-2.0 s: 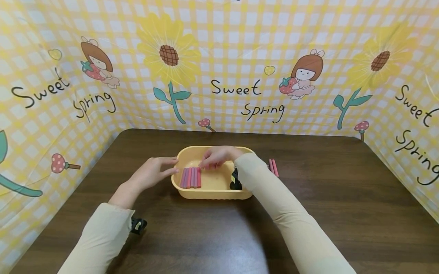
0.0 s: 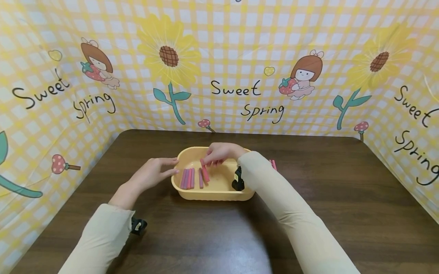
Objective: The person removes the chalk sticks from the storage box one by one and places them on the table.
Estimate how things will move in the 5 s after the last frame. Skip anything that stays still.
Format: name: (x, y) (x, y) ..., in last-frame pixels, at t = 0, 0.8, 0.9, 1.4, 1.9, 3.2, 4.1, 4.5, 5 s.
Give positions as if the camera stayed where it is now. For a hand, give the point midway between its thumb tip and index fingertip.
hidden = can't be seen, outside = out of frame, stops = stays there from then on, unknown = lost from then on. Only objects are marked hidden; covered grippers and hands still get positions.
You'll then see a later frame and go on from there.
bright pink chalk stick: (206, 172) (216, 161) (218, 160) (229, 157) (239, 158) (267, 159) (282, 162) (283, 164) (280, 166)
right hand: (198, 164) (209, 155) (211, 154) (222, 152) (232, 152) (262, 153) (275, 155) (276, 158) (273, 160)

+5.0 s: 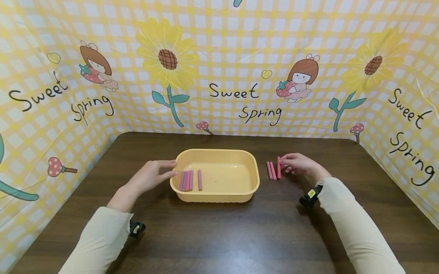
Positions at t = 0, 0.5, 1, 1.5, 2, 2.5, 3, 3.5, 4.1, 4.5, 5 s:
right hand: (271, 162) (269, 164) (269, 165) (269, 160) (256, 150) (237, 148) (223, 150) (212, 152) (204, 164) (200, 167) (196, 173)

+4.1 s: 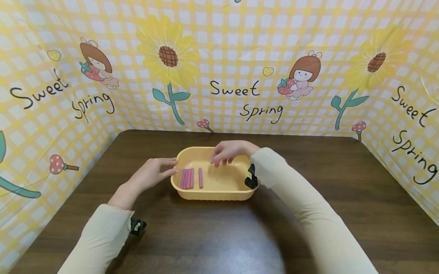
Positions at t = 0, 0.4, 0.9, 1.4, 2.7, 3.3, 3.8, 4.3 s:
mauve chalk stick: (201, 178) (201, 178) (201, 178) (201, 178) (203, 173) (204, 167) (210, 160) (216, 157)
right hand: (205, 162) (201, 165) (197, 171) (196, 172) (196, 168) (196, 160) (203, 154) (210, 151)

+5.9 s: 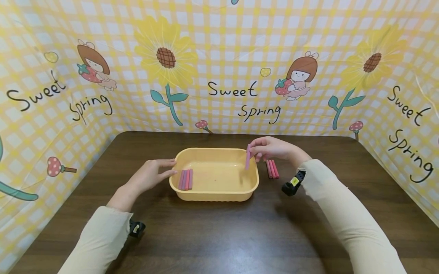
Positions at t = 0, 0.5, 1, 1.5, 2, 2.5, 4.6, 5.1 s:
mauve chalk stick: (248, 157) (261, 155) (273, 158) (280, 161) (282, 165) (281, 166) stops
right hand: (241, 151) (254, 150) (266, 152) (272, 156) (274, 159) (272, 160) (251, 147) (231, 147)

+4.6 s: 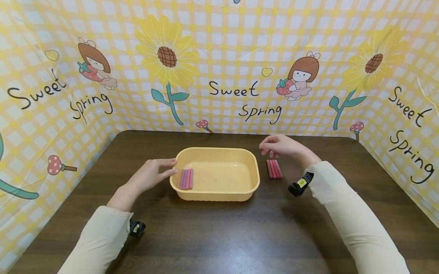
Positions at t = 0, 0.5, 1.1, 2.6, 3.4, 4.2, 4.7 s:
right hand: (252, 147) (232, 147) (214, 149) (193, 163) (189, 171) stops

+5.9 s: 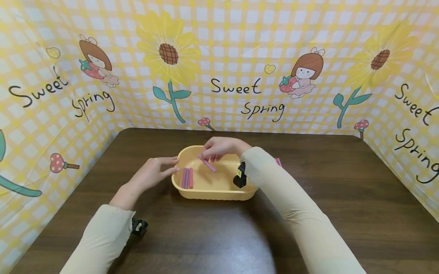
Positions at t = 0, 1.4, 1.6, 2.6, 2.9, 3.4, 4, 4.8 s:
mauve chalk stick: (206, 163) (229, 157) (231, 158) (250, 160) (255, 160) (263, 162) (275, 164) (288, 165)
right hand: (196, 158) (218, 152) (221, 152) (239, 154) (245, 154) (253, 156) (264, 158) (279, 159)

